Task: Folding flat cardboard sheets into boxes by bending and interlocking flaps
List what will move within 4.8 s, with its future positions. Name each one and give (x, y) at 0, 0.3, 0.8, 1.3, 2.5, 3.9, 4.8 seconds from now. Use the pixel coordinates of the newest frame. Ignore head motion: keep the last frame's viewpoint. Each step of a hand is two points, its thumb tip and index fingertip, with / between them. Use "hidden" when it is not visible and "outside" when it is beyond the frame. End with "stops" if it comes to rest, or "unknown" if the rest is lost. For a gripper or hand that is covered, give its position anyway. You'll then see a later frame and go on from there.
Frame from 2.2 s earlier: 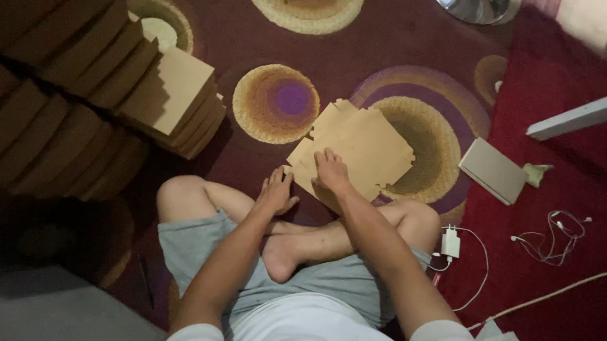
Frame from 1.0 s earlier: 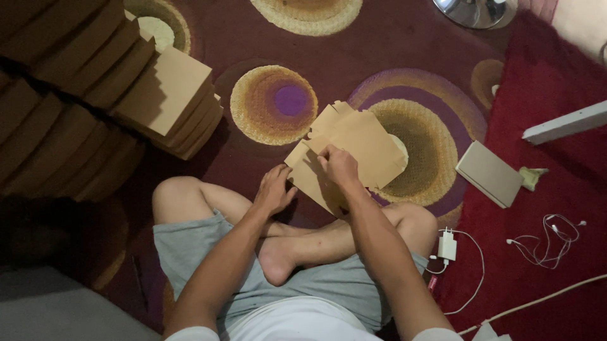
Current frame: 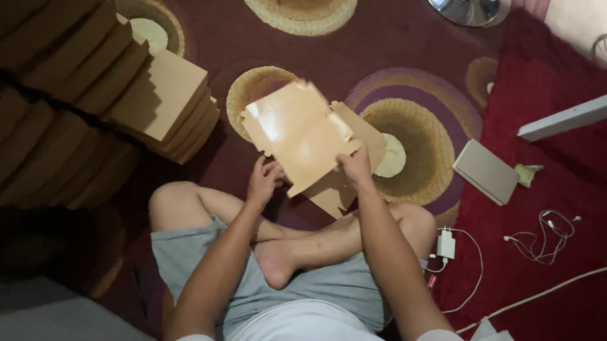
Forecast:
brown cardboard box blank: (299, 135) (294, 140) (299, 149) (299, 139) (301, 134) (290, 141) (261, 131)
left hand: (280, 166)/(264, 157) (284, 178)/(264, 163) (272, 179)/(270, 157) (278, 172)/(265, 157) (277, 164)/(271, 158) (301, 181)/(298, 179) (290, 169)/(287, 164)
right hand: (337, 158)/(349, 140) (331, 164)/(345, 142) (326, 159)/(329, 158) (322, 169)/(330, 159) (325, 153)/(326, 148) (312, 190)/(294, 155) (295, 177)/(297, 169)

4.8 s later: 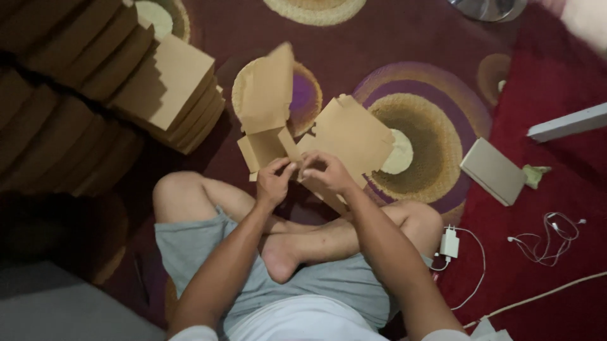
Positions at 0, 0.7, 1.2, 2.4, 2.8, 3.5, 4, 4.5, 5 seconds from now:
brown cardboard box blank: (267, 125) (285, 132) (280, 135) (275, 136) (269, 136) (267, 136) (268, 135) (277, 140) (279, 139)
left hand: (295, 164)/(292, 159) (314, 186)/(312, 170) (293, 180)/(292, 179) (300, 181)/(297, 174) stops
right hand: (301, 173)/(303, 165) (305, 166)/(311, 162) (301, 180)/(306, 176) (301, 180)/(307, 177) (303, 180)/(306, 179) (301, 180)/(302, 177) (300, 180)/(302, 174) (298, 185)/(303, 167) (299, 183)/(301, 167)

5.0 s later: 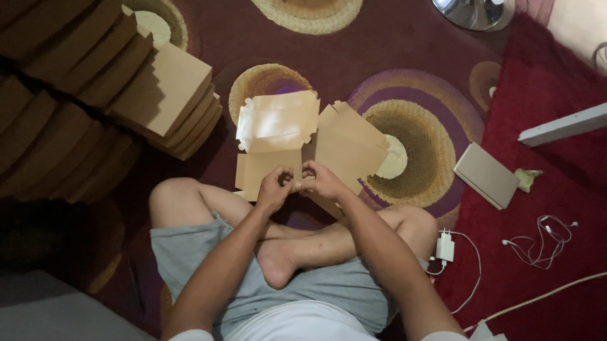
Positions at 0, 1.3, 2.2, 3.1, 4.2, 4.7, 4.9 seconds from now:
brown cardboard box blank: (275, 144) (281, 140) (289, 139) (300, 137) (315, 127) (318, 130) (319, 137)
right hand: (295, 187)/(298, 171) (317, 156)/(323, 146) (328, 149)/(334, 140) (294, 182)/(298, 182) (303, 176)/(303, 175) stops

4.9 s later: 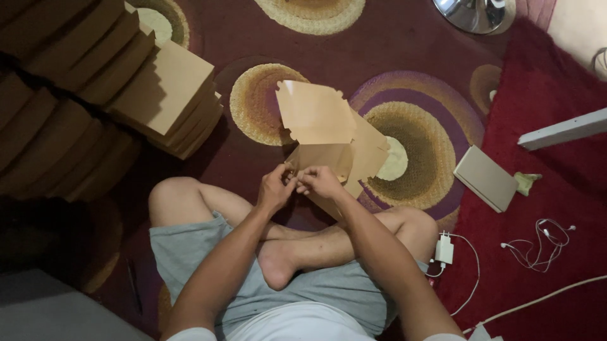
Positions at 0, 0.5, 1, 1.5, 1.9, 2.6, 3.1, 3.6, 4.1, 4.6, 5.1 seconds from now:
brown cardboard box blank: (320, 137) (322, 137) (321, 137) (319, 139) (312, 143) (293, 136) (302, 134) (302, 133) (300, 133) (297, 132) (305, 140)
left hand: (294, 181)/(293, 169) (296, 178)/(293, 168) (295, 178)/(292, 170) (297, 181)/(297, 172) (298, 185)/(298, 181) (283, 176)/(278, 175) (275, 167)/(268, 164) (272, 157)/(263, 151) (274, 154)/(258, 141) (306, 168)/(295, 148) (307, 173)/(302, 161)
right hand: (301, 176)/(300, 175) (299, 174)/(298, 173) (300, 175)/(299, 173) (299, 177)/(300, 174) (297, 182)/(296, 178) (321, 159)/(322, 144) (325, 159)/(335, 140) (322, 157)/(336, 135) (319, 165)/(327, 133) (298, 172)/(312, 135) (337, 149)/(346, 128)

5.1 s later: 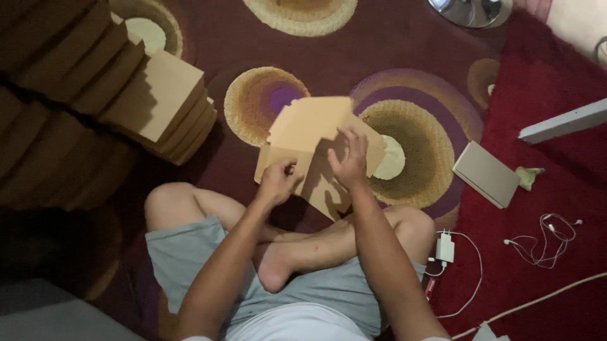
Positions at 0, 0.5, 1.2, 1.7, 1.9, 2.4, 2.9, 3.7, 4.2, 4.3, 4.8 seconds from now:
brown cardboard box blank: (299, 142) (310, 152) (303, 167) (309, 169) (309, 171) (313, 172) (311, 171) (319, 164) stops
left hand: (302, 175)/(297, 163) (282, 162)/(288, 148) (307, 166)/(296, 148) (297, 165)/(300, 162) (297, 169)/(300, 168) (297, 176)/(300, 173) (297, 178)/(303, 177) (323, 201)/(325, 190) (310, 183)/(302, 181) (304, 176)/(297, 177) (296, 169)/(291, 172)
right hand: (330, 150)/(339, 129) (323, 163)/(327, 159) (310, 169)/(307, 163) (305, 175)/(305, 168) (306, 173)/(304, 168) (307, 167)/(310, 169) (310, 166)/(312, 165) (325, 153)/(325, 148) (317, 151)/(318, 165) (311, 164)/(313, 165) (311, 165)/(313, 169)

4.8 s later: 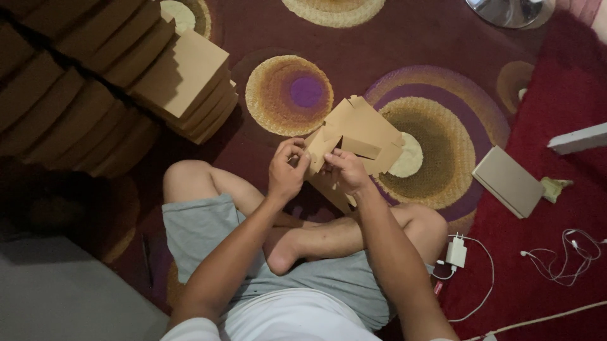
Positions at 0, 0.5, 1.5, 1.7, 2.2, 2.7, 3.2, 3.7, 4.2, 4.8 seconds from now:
brown cardboard box blank: (334, 153) (335, 154) (341, 154) (342, 155) (334, 155) (330, 153) (311, 129) (291, 147) (291, 152) (309, 172)
left hand: (309, 155)/(304, 158) (309, 157)/(303, 159) (311, 159)/(308, 154) (315, 162)/(313, 154) (318, 185)/(322, 163) (309, 164)/(314, 163) (271, 143)/(268, 129) (313, 168)/(307, 142) (304, 169)/(305, 165) (303, 167)/(299, 149)
right hand: (324, 154)/(326, 158) (321, 158)/(322, 158) (319, 158)/(322, 156) (316, 158)/(319, 155) (324, 158)/(327, 157) (316, 158)/(321, 160) (310, 178)/(310, 165) (310, 170)/(316, 156) (307, 174)/(306, 163) (311, 176)/(313, 170)

